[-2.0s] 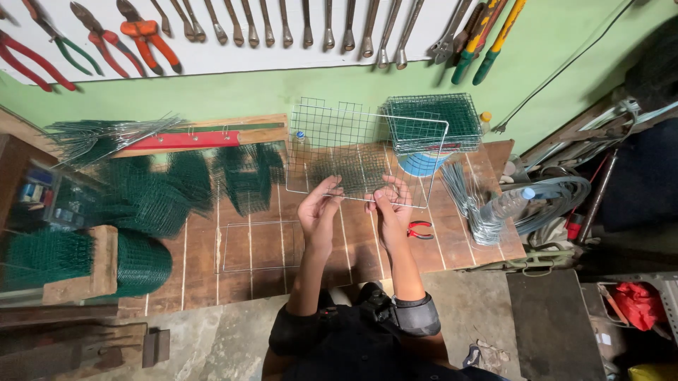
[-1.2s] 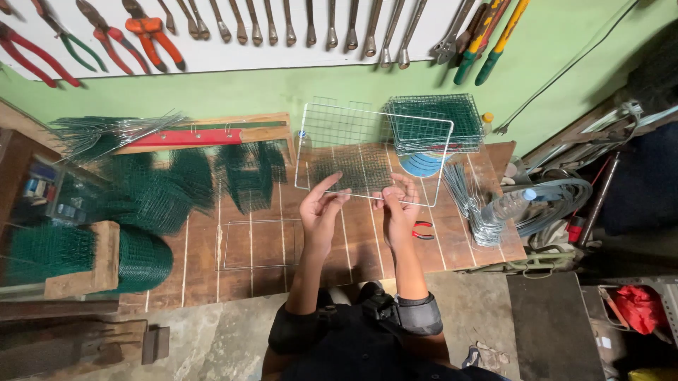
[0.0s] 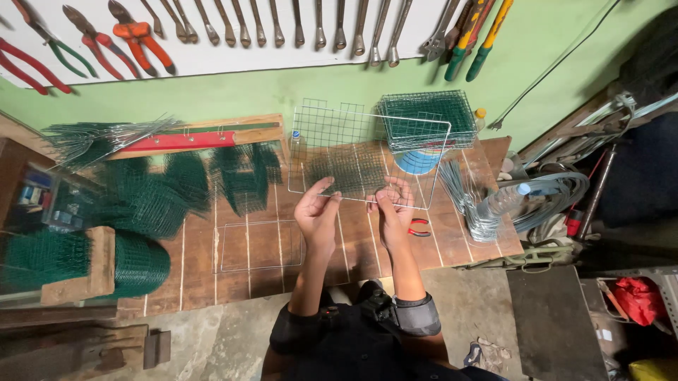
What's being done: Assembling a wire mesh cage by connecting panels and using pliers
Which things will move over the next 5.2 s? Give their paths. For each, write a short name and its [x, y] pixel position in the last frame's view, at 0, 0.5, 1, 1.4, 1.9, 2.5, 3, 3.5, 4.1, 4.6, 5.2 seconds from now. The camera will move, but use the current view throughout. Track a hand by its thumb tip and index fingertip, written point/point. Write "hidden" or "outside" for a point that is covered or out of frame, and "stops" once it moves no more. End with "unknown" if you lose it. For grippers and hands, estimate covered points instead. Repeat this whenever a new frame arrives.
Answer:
wire mesh panel with rectangular metal frame: [366, 158] [377, 156] [384, 157] [381, 161] [378, 164] [395, 161] [390, 158] [382, 162] [377, 167] stops
left hand: [337, 196]/[328, 178] [344, 202]/[339, 176] [349, 205]/[342, 178] [344, 199]/[337, 179] [339, 201]/[334, 184] [348, 204]/[341, 176] [343, 205]/[336, 177] [334, 200]/[324, 182] [329, 202]/[322, 185] [333, 202]/[327, 184] [333, 203]/[328, 186]
right hand: [380, 193]/[388, 177] [392, 192]/[400, 176] [401, 190]/[407, 175] [397, 196]/[405, 179] [391, 198]/[398, 183] [411, 193]/[418, 180] [407, 190]/[414, 177] [396, 195]/[404, 181] stops

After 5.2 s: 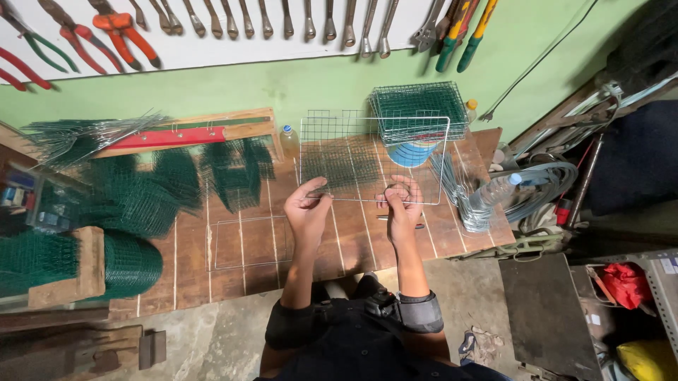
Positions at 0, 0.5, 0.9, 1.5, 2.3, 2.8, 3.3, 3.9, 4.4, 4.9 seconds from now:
wire mesh panel with rectangular metal frame: [372, 159] [389, 154] [389, 156] [387, 157] [372, 154] [364, 155] [375, 155] [386, 156] [389, 157] [390, 160]
left hand: [329, 195]/[323, 179] [339, 201]/[334, 173] [341, 206]/[334, 178] [335, 199]/[329, 178] [323, 197]/[314, 175] [314, 197]/[307, 182] [326, 210]/[318, 175] [331, 199]/[321, 175] [337, 204]/[328, 178] [333, 200]/[328, 184]
right hand: [389, 191]/[395, 175] [407, 185]/[413, 173] [408, 185]/[413, 172] [403, 186]/[411, 173] [391, 183]/[396, 170] [382, 184]/[389, 170] [398, 181]/[401, 169] [404, 186]/[410, 173] [408, 187]/[415, 175] [409, 189]/[414, 177]

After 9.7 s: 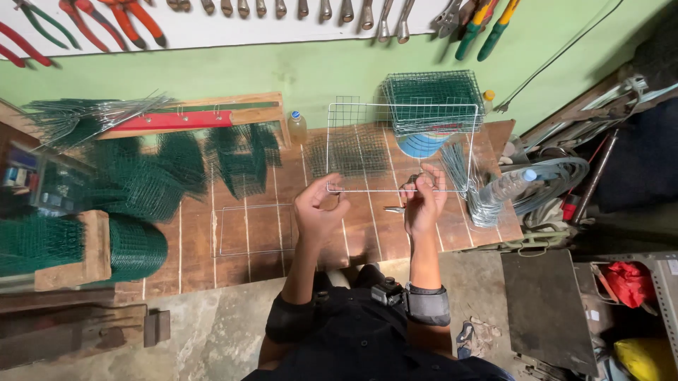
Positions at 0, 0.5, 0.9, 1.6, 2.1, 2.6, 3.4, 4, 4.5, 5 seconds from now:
wire mesh panel with rectangular metal frame: [399, 148] [390, 149] [392, 147] [391, 150] [391, 147] [393, 147] [382, 149] [384, 173] [386, 171] [389, 167]
left hand: [343, 196]/[337, 174] [333, 197]/[333, 184] [336, 195]/[334, 186] [338, 194]/[318, 205] [336, 194]/[324, 194] [337, 192]/[327, 189] [319, 188]/[309, 187] [316, 185]/[306, 190] [319, 187]/[311, 193] [323, 188]/[315, 194]
right hand: [419, 178]/[426, 166] [412, 178]/[417, 164] [413, 178]/[418, 164] [412, 180]/[418, 167] [409, 179]/[416, 165] [410, 179]/[417, 165] [394, 186]/[403, 163] [387, 189]/[404, 162] [390, 188]/[407, 167] [392, 190]/[410, 172]

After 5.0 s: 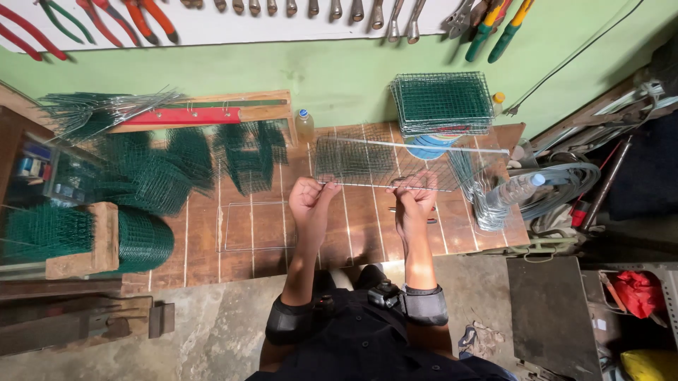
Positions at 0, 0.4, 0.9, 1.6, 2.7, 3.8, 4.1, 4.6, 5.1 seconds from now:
wire mesh panel with rectangular metal frame: [398, 165] [387, 164] [373, 184] [295, 140] [309, 142] [300, 145] [298, 148] stops
left hand: [331, 184]/[323, 190] [307, 180]/[299, 162] [333, 189]/[339, 174] [309, 181]/[286, 165] [350, 191]/[327, 161] [348, 194]/[318, 160] [341, 191]/[320, 165] [346, 191]/[334, 169] [347, 190]/[337, 166]
right hand: [400, 188]/[419, 170] [425, 179]/[419, 168] [408, 174]/[411, 160] [358, 208]/[367, 172] [375, 195]/[385, 192] [364, 189]/[383, 182] [358, 191]/[376, 183] [361, 188]/[376, 179] [360, 190]/[373, 174]

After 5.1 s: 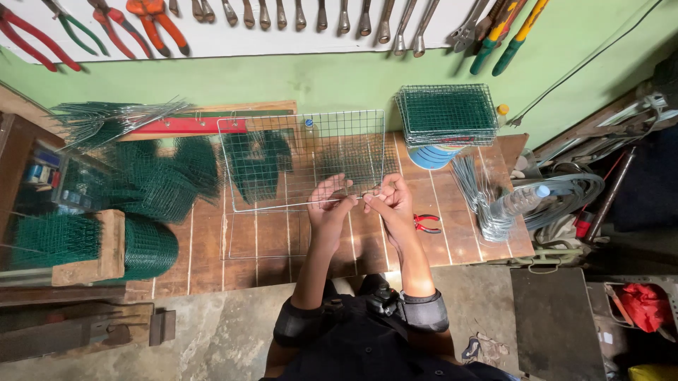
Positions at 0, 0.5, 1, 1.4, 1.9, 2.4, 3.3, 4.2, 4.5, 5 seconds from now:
wire mesh panel with rectangular metal frame: [304, 160] [335, 142] [339, 150] [349, 149] [347, 153] [359, 152] [345, 154] [354, 157] stops
left hand: [354, 198]/[345, 175] [334, 186]/[306, 166] [334, 186]/[269, 179] [351, 198]/[344, 172] [360, 205]/[353, 189] [363, 202]/[361, 196] [357, 198]/[348, 192] [359, 200]/[357, 190] [354, 200]/[351, 191] [360, 203]/[359, 198]
right hand: [367, 198]/[380, 183] [381, 190]/[399, 176] [369, 197]/[374, 184] [374, 201]/[382, 191] [379, 204]/[388, 196] [387, 204]/[398, 204] [377, 197]/[382, 188] [384, 199]/[394, 198] [380, 201]/[388, 197] [384, 202]/[394, 197]

